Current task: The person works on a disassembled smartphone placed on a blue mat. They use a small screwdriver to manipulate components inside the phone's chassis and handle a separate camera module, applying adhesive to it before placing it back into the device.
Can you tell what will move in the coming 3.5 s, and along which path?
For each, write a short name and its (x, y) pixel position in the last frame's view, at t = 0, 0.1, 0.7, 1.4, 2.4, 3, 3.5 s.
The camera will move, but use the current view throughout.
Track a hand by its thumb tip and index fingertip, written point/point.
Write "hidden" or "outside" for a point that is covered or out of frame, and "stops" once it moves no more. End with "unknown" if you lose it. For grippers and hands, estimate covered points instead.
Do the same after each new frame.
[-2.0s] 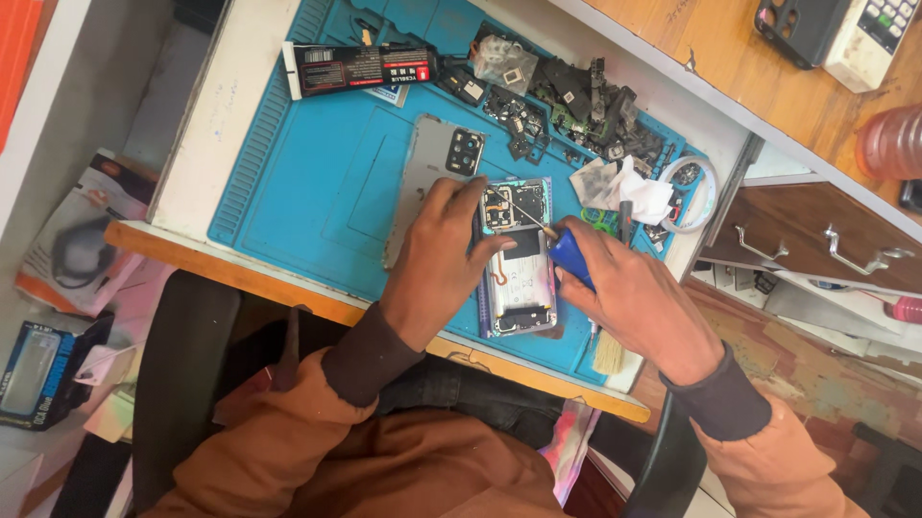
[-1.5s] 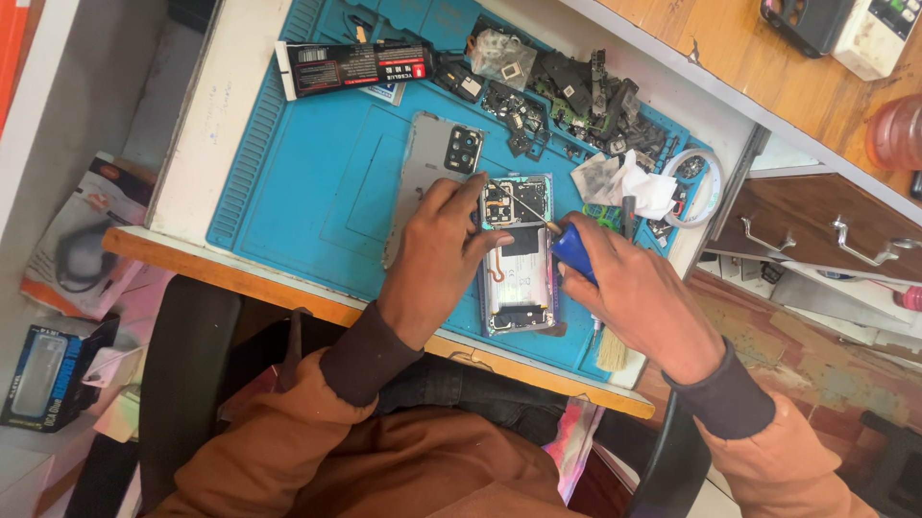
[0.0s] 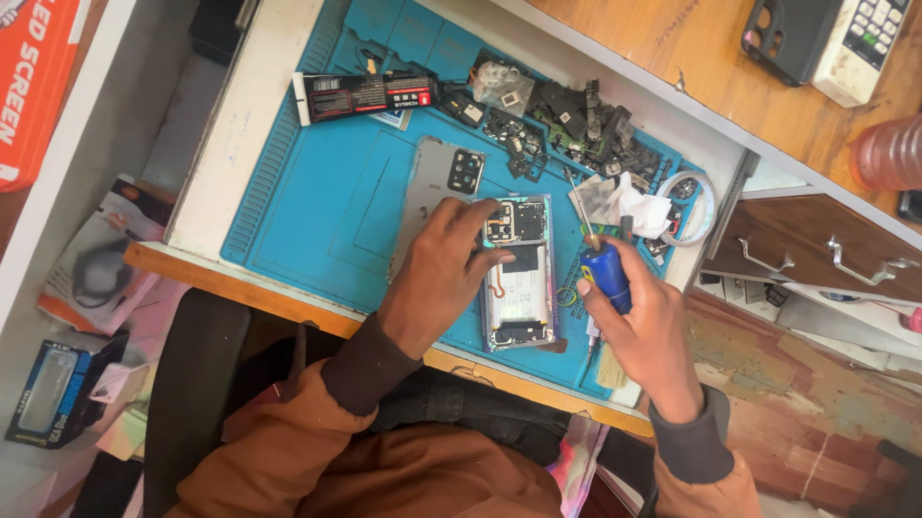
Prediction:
blue-handled rotary tool with thin metal shaft: (605, 272) (603, 279) (593, 290) (568, 348) (574, 360) (572, 362) (567, 364)
opened smartphone chassis: (517, 272) (517, 273) (519, 277) (542, 276) stops
left hand: (507, 258)/(496, 201) (507, 258)/(495, 197) (508, 259)/(514, 203) (585, 267)/(608, 262) (616, 286)/(632, 288) (618, 279)/(632, 287) (617, 261)/(631, 272)
right hand: (583, 281)/(596, 241) (581, 287)/(595, 245) (570, 300)/(586, 250) (551, 346)/(581, 292) (546, 364)/(565, 337) (548, 363)/(563, 339) (547, 359)/(562, 326)

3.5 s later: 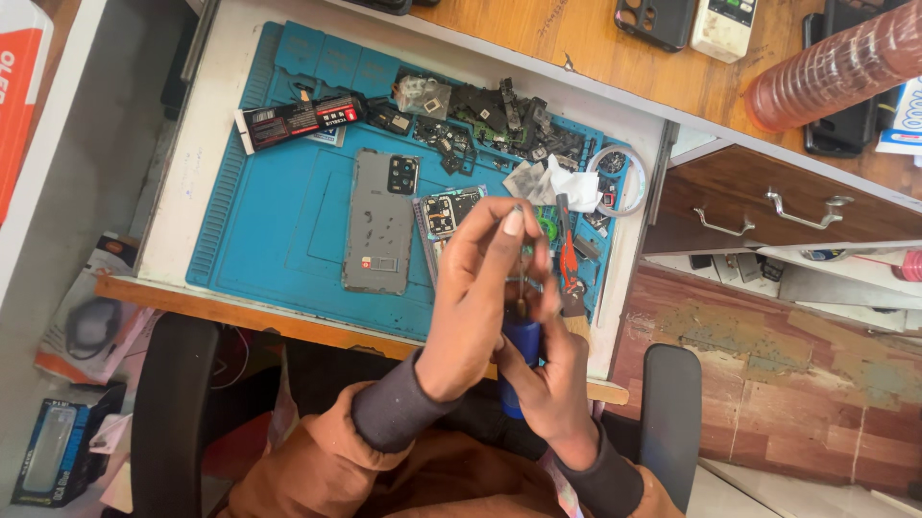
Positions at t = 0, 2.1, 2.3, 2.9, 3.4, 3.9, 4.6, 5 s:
blue-handled rotary tool with thin metal shaft: (521, 340) (555, 7) outside outside outside (579, 12) stops
left hand: (513, 219)/(533, 230) (418, 217)/(441, 231) (422, 218)/(444, 231) (445, 226)/(464, 245) (442, 230)/(461, 249) (454, 231)/(470, 246) (386, 245)/(376, 217) (402, 232)/(382, 173)
right hand: (494, 334)/(508, 303) outside outside (520, 3)/(562, 19) (535, 2)/(573, 29) (479, 225)/(464, 196) (717, 241)/(740, 237) (554, 256)/(579, 230)

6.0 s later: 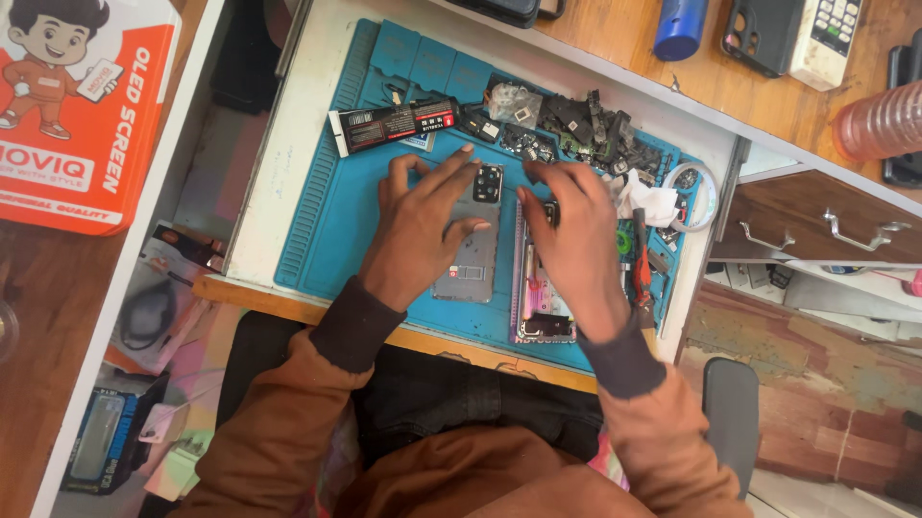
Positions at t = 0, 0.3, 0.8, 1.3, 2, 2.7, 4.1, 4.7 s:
left hand: (483, 228)/(477, 167) (475, 211)/(483, 172) (484, 206)/(483, 171) (483, 209)/(482, 166) (484, 205)/(477, 162) (462, 203)/(472, 158) (480, 198)/(478, 152) (456, 204)/(477, 145)
right hand: (521, 191)/(527, 163) (501, 171)/(506, 164) (509, 171)/(518, 169) (506, 164)/(510, 165) (502, 166)/(508, 159) (496, 165)/(512, 164) (502, 157)/(509, 156) (506, 151)/(519, 152)

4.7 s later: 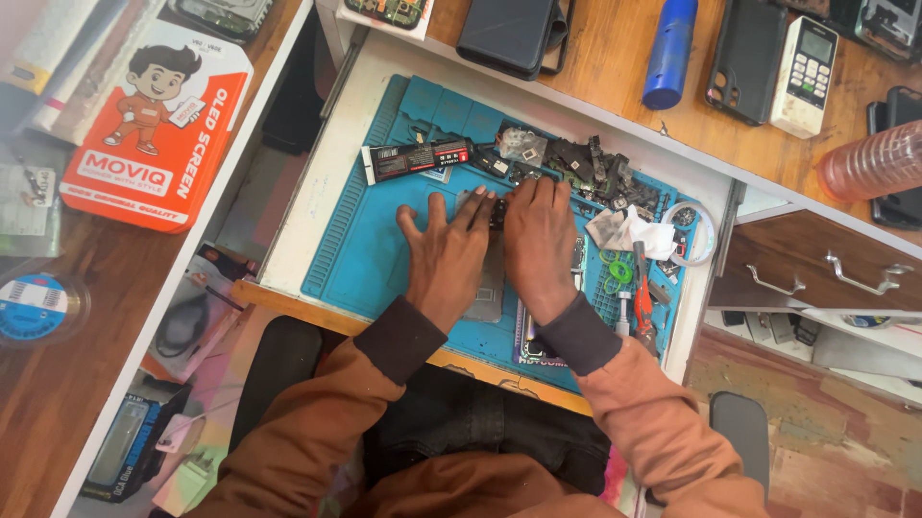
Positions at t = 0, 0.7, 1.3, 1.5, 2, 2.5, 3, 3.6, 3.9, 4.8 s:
left hand: (466, 241)/(485, 191) (482, 233)/(487, 188) (490, 227)/(489, 189) (491, 229)/(490, 189) (491, 233)/(490, 195) (473, 229)/(485, 190) (482, 229)/(484, 191) (473, 226)/(484, 186) (473, 228)/(484, 185) (492, 228)/(494, 189)
right hand: (511, 196)/(522, 198) (548, 185)/(552, 187) (792, 289)/(820, 276) (700, 248)/(699, 233) (513, 197)/(513, 190) (526, 200)/(528, 187) (525, 204)/(528, 197) (515, 187)/(528, 179) (513, 188)/(527, 179) (622, 217)/(629, 223)

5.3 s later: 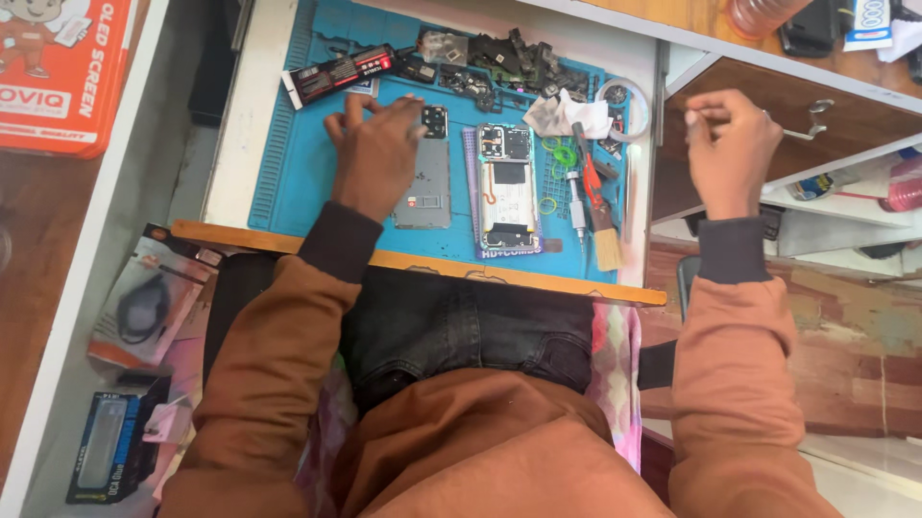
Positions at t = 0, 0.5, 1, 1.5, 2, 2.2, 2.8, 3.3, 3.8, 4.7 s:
small silver precision screwdriver: (576, 210) (576, 210) (576, 210) (576, 210) (576, 210) (580, 211) (490, 126) (461, 148) (475, 127) (480, 125)
left hand: (420, 131)/(422, 101) (393, 125)/(400, 101) (401, 129)/(405, 111) (402, 131)/(405, 114) (368, 125)/(394, 107) (372, 119)/(389, 104) (419, 155)/(416, 122) (418, 154)/(415, 121) (421, 158)/(421, 128) (454, 169)/(442, 158)
right hand: (689, 115)/(698, 105) (515, 184)/(517, 152) (445, 210)/(446, 193) (449, 211)/(449, 194) (605, 158)/(608, 153) (567, 211)/(589, 197) (498, 132)/(510, 93) (466, 152)/(479, 95) (479, 129)/(510, 75) (486, 125)/(515, 74)

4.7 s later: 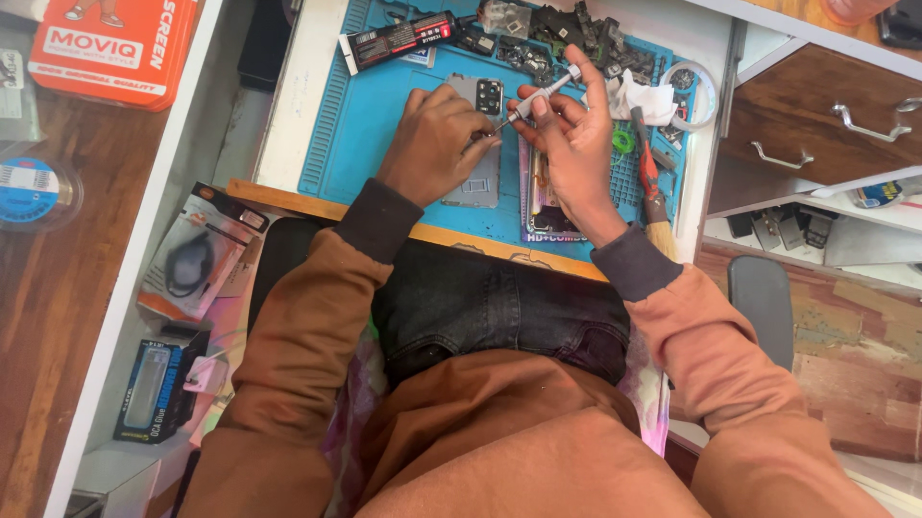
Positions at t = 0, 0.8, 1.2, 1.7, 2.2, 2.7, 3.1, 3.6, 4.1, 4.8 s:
small silver precision screwdriver: (533, 102) (558, 95) (621, 93) (605, 92) (601, 94) (588, 80) (569, 84) (576, 80) (597, 77) (577, 92)
opened smartphone chassis: (547, 180) (547, 180) (547, 180) (564, 153) (560, 159) (558, 165) (557, 172) (561, 173) (554, 178) (554, 178)
left hand: (497, 147)/(485, 135) (492, 139)/(483, 134) (522, 170)/(518, 164) (539, 200)/(536, 191) (539, 199)/(537, 190) (536, 198)/(536, 187) (528, 191)/(531, 181) (532, 180)/(528, 174) (539, 147)/(529, 140) (529, 146)/(526, 139)
right hand: (536, 103)/(571, 50) (563, 99)/(599, 48) (626, 99)/(664, 62) (588, 114)/(635, 71) (587, 117)/(635, 72) (572, 117)/(612, 60) (565, 117)/(570, 65) (581, 113)/(582, 61) (582, 112)/(631, 60) (568, 125)/(618, 76)

